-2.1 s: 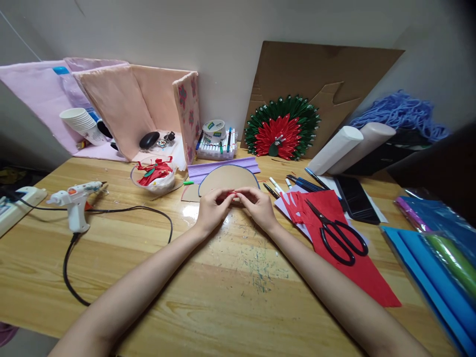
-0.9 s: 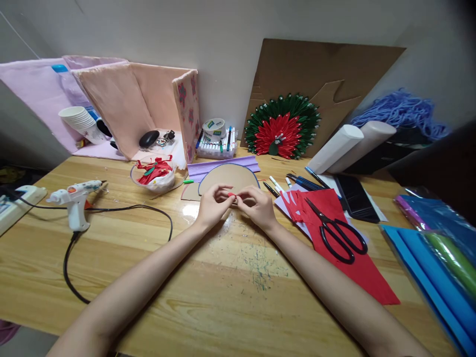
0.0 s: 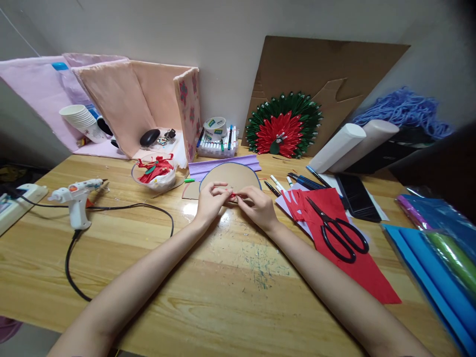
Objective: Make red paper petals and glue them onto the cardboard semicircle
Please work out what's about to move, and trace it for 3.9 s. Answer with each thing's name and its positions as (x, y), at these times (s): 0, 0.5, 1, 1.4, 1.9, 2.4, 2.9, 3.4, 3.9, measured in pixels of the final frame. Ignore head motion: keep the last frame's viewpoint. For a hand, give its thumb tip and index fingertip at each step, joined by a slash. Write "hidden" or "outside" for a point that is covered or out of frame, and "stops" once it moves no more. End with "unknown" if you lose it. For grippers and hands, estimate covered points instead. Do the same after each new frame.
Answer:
left hand: (235, 189)/(226, 185) (235, 191)/(227, 185) (233, 190)/(229, 186) (234, 191)/(229, 187) (241, 197)/(241, 191) (238, 196)/(240, 192) (236, 194)/(238, 190) (236, 194)/(237, 190) (234, 190)/(232, 186)

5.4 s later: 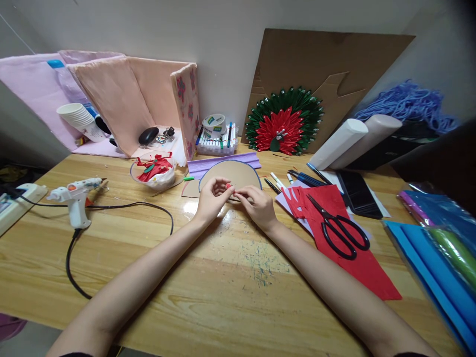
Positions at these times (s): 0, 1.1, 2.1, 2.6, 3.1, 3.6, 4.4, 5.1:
small red paper petal: (231, 187) (230, 188) (235, 214) (237, 212) (237, 213) (236, 213) (236, 211) (238, 215)
left hand: (235, 188)/(229, 183) (233, 188)/(227, 182) (240, 216)/(239, 208) (225, 206)/(224, 190) (225, 207)/(224, 190) (224, 205)/(222, 188) (223, 204)/(218, 188) (238, 212)/(235, 221)
right hand: (237, 195)/(233, 194) (239, 195)/(234, 192) (243, 214)/(238, 213) (243, 212)/(240, 209) (243, 212)/(240, 209) (243, 212)/(240, 210) (243, 212)/(239, 209) (241, 214)/(241, 214)

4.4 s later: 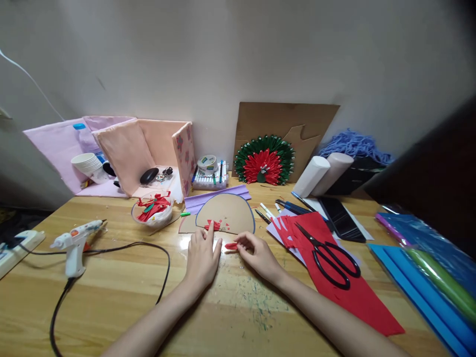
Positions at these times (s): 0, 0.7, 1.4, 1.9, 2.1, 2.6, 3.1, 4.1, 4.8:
left hand: (219, 239)/(214, 223) (233, 246)/(231, 256) (232, 246)/(231, 255) (231, 246)/(232, 255) (232, 245)/(233, 255) (232, 245)/(233, 248) (235, 249)/(235, 252) stops

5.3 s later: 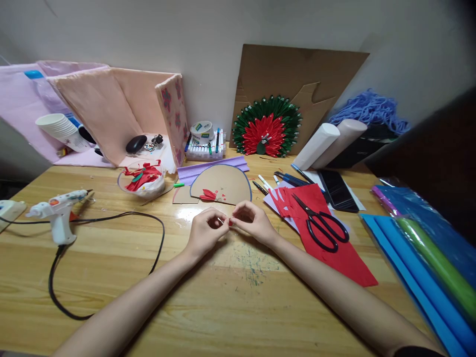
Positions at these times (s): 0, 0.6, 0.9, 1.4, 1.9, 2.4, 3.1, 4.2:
left hand: (228, 221)/(228, 223) (230, 221)/(228, 222) (231, 221)/(228, 223) (230, 218)/(231, 213) (223, 212)/(222, 201) (230, 218)/(230, 210) (230, 219)/(231, 213) (231, 220)/(232, 216)

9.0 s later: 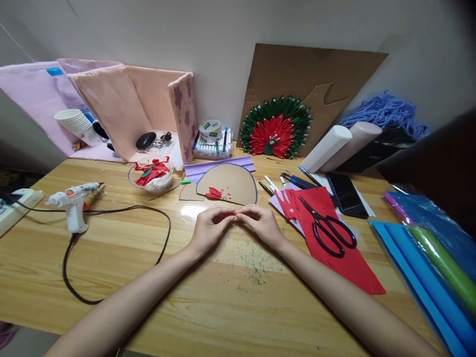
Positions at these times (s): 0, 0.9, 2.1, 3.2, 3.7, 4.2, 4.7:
left hand: (235, 218)/(236, 213) (230, 210)/(229, 207) (226, 214)/(231, 208) (233, 213)/(230, 211) (238, 223)/(238, 218) (233, 214)/(235, 214) (233, 215)/(233, 212)

